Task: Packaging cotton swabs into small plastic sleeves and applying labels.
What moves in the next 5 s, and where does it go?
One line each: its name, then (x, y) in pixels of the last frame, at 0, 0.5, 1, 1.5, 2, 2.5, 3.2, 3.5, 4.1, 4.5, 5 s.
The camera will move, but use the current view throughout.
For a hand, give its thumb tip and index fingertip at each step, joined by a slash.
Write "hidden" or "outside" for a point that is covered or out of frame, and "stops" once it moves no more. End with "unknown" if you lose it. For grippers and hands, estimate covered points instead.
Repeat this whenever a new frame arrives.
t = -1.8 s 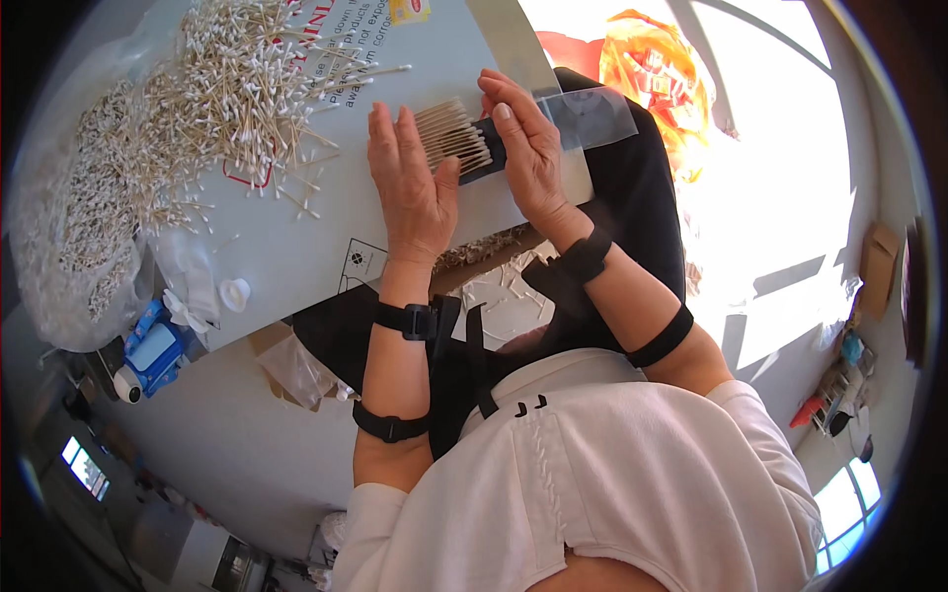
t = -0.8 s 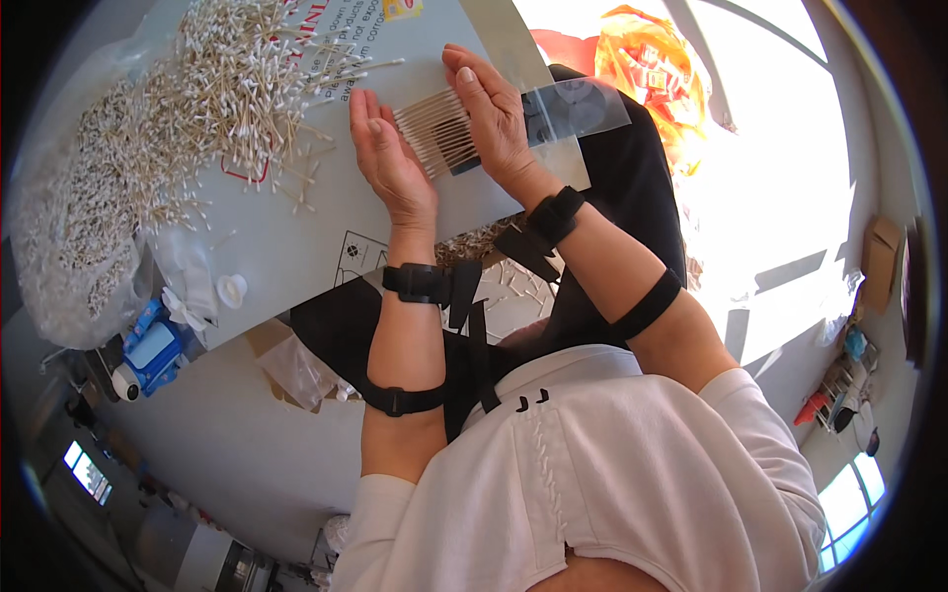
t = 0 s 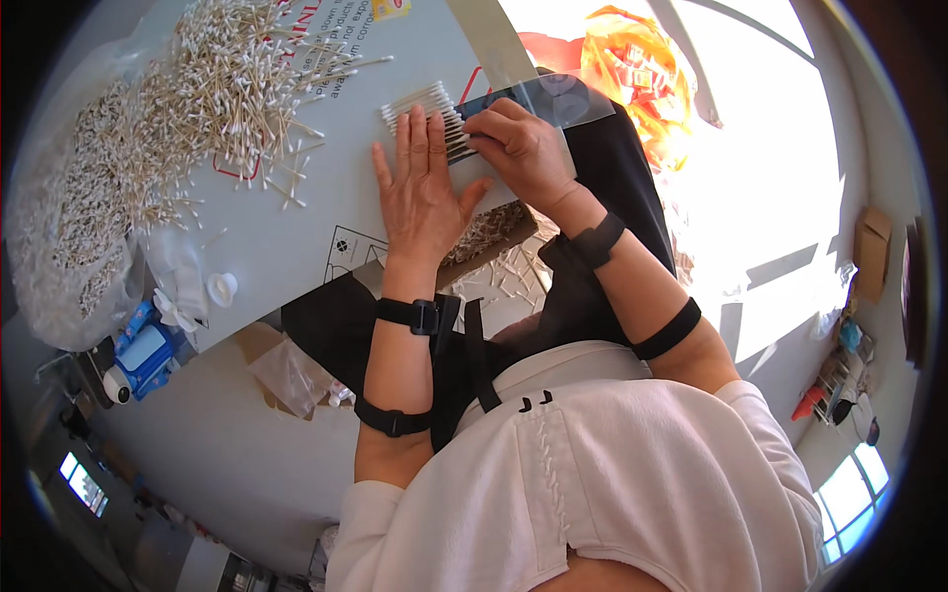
bunch of cotton swabs: (427, 126) (425, 125) (429, 126) (438, 129) (433, 135) (433, 135) (436, 134) (437, 135) (438, 141) (442, 154) (443, 153)
left hand: (486, 180)/(434, 114) (487, 178)/(434, 115) (467, 163)/(417, 110) (437, 139)/(426, 93) (474, 191)/(419, 123) unknown
right hand: (476, 141)/(474, 130) (471, 140)/(479, 132) (474, 122)/(487, 126) (486, 155)/(485, 134) (481, 162)/(479, 149) (481, 159)/(478, 147) (474, 161)/(475, 142) (476, 164)/(475, 146) (472, 148)/(470, 130) (470, 137)/(467, 119) (465, 132)/(464, 123)

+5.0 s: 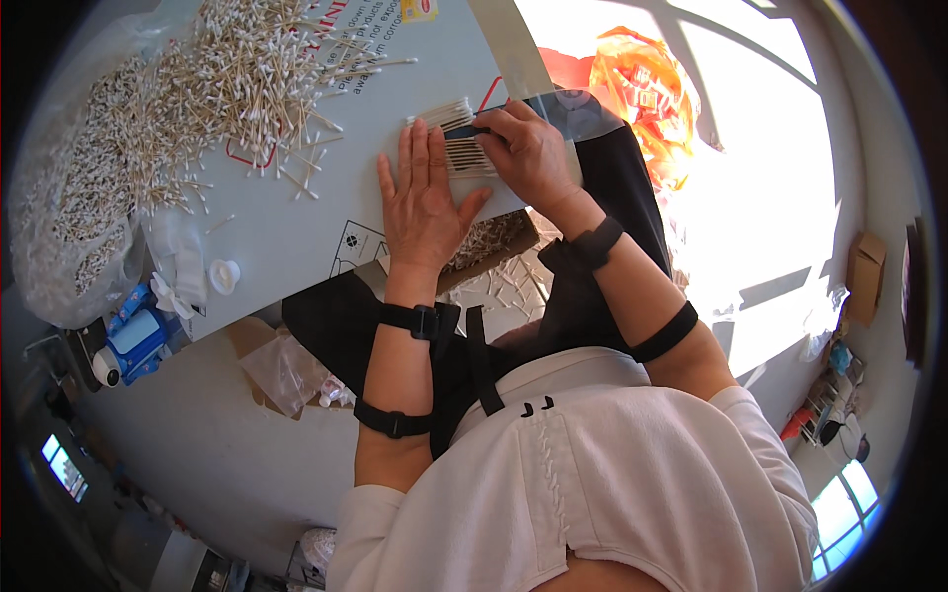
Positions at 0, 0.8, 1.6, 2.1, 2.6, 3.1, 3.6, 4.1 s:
bunch of cotton swabs: (458, 157) (459, 156) (463, 150) (495, 133) (502, 136) (499, 132) (503, 128) (517, 124)
right hand: (480, 138)/(480, 129) (452, 97)/(449, 91) (488, 118)/(483, 96) (532, 99)/(526, 75) (521, 149)/(504, 113) (533, 131)/(538, 131) (540, 117)/(547, 113) (545, 118)/(559, 119)

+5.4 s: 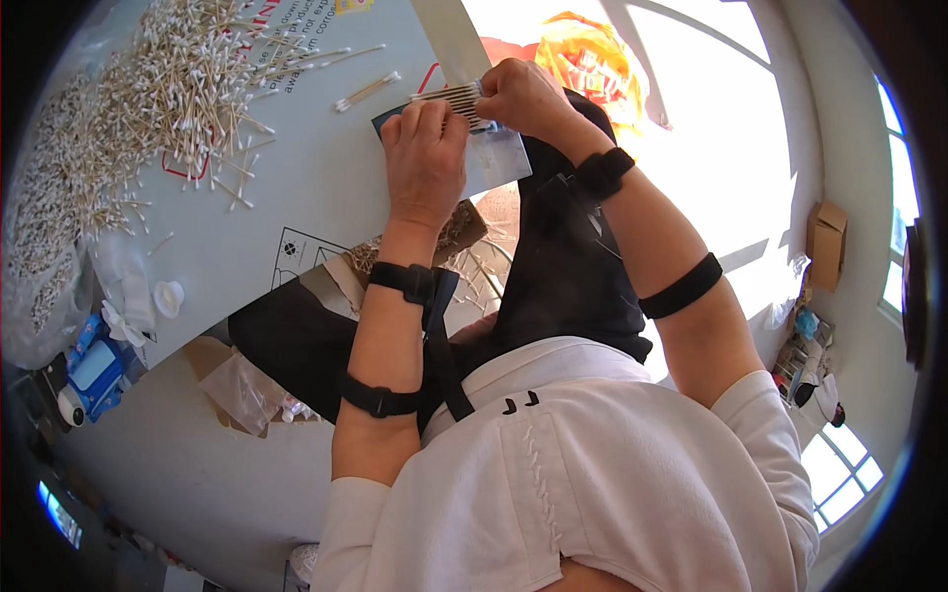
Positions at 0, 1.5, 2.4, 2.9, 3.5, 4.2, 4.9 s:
bunch of cotton swabs: (452, 108) (465, 106) (465, 111) hidden hidden (458, 110) (478, 106)
clear plastic sleeve: hidden (514, 97) (529, 88) (544, 87) (536, 79) (540, 88) (531, 90)
left hand: (463, 133)/(460, 123) (503, 147)/(464, 77) (497, 143)/(454, 78) unknown
right hand: (481, 109)/(491, 106) (525, 82)/(552, 67) (513, 98)/(536, 84) (465, 107)/(483, 113) (480, 108)/(491, 108) (474, 119)/(478, 119) (503, 77)/(492, 86)

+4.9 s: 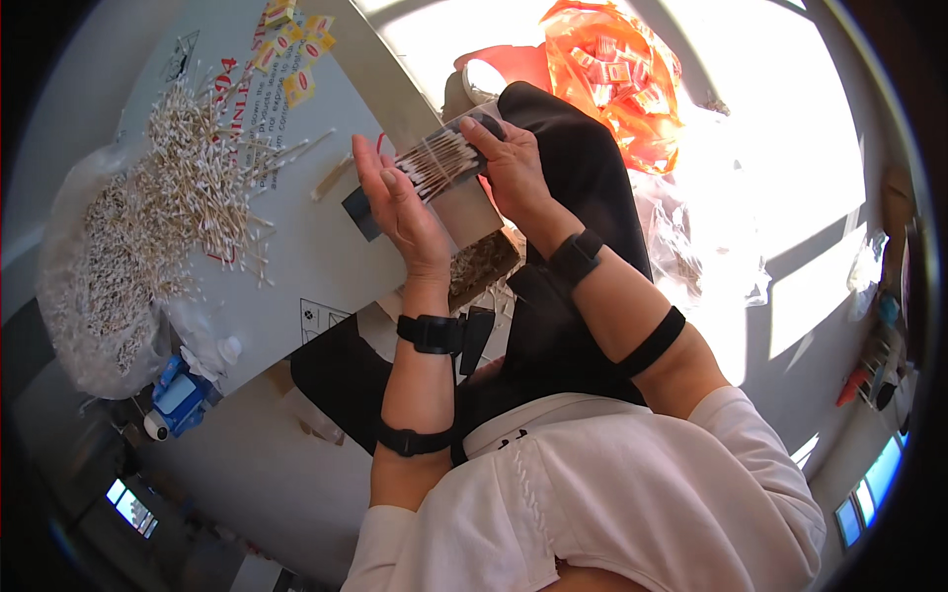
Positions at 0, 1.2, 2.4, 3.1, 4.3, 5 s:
bunch of cotton swabs: (437, 163) (434, 163) (440, 157) (440, 155) (434, 157) (451, 150)
left hand: (384, 171)/(355, 138) (389, 140)/(372, 116) (484, 187)/(410, 139) (486, 189)/(412, 142) (484, 199)/(410, 153) (502, 165)/(428, 126)
right hand: (464, 118)/(456, 130) (456, 159)/(461, 149) (462, 166)/(464, 161) (465, 150)/(465, 158) (455, 161)/(454, 156) (486, 129)/(487, 156)

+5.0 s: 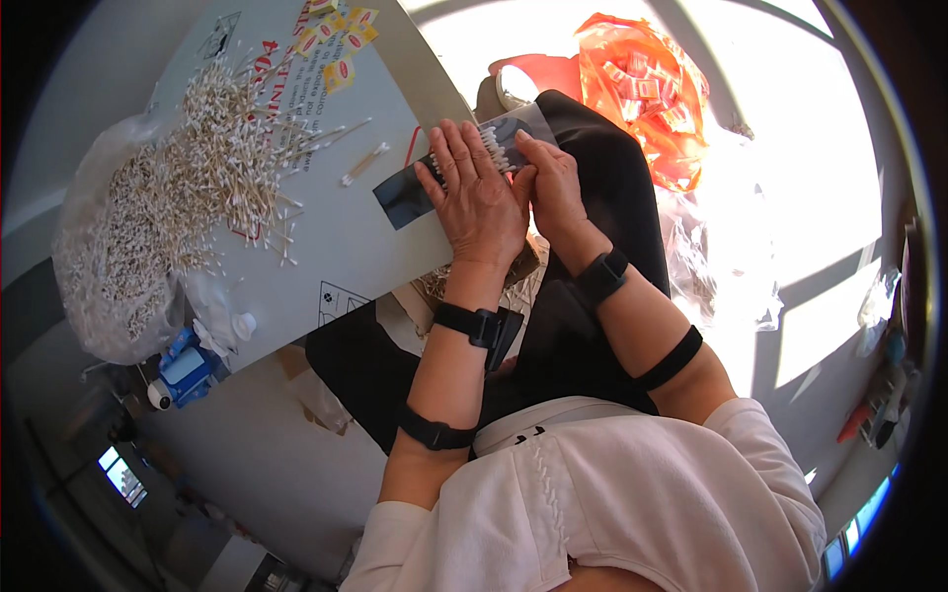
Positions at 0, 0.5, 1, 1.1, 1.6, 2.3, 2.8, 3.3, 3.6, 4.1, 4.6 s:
bunch of cotton swabs: (483, 149) (467, 160) stops
left hand: (531, 169)/(462, 125) (474, 194)/(399, 162) (491, 216)/(432, 172) unknown
right hand: (518, 132)/(517, 158) (501, 150)/(504, 158) (494, 151)/(500, 155) (494, 150)/(496, 151) (490, 156)/(491, 153) (501, 148)/(500, 155) (492, 133)/(490, 134) (496, 144)/(495, 145) (500, 163)/(506, 172) (502, 161)/(507, 169) (499, 159)/(502, 162)

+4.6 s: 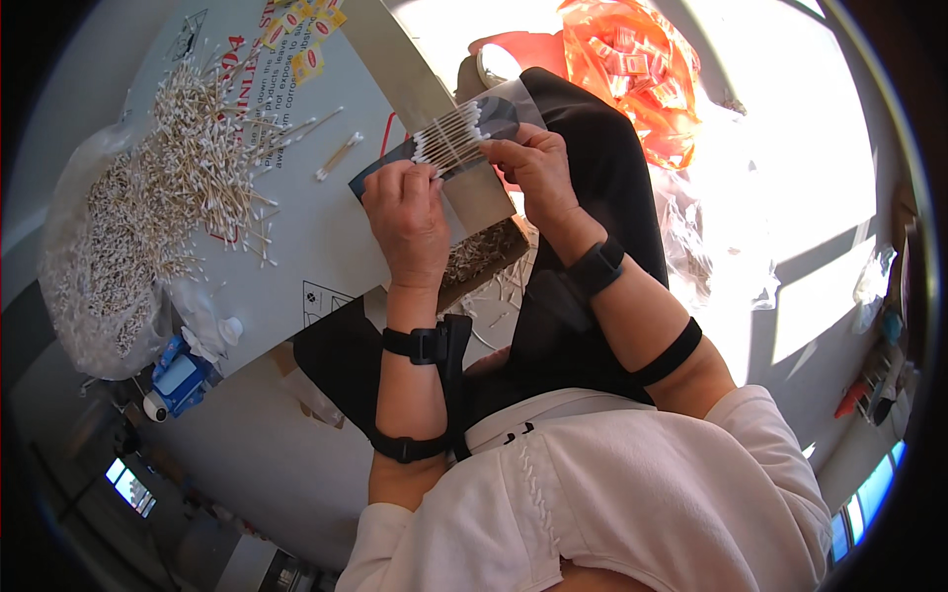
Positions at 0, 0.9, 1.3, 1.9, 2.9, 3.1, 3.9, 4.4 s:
left hand: (435, 183)/(433, 169) (472, 165)/(402, 120) (420, 154)/(369, 128) (420, 166)/(376, 128) (301, 89)/(285, 73) (316, 72)/(299, 54) (311, 79)/(299, 61) (328, 80)/(305, 59)
right hand: (482, 142)/(485, 146) (494, 99)/(489, 112) (474, 97)/(469, 106) (467, 115)/(467, 115) (474, 134)/(477, 121) (473, 135)/(475, 122) (500, 112)/(493, 123) (501, 112)/(489, 121)

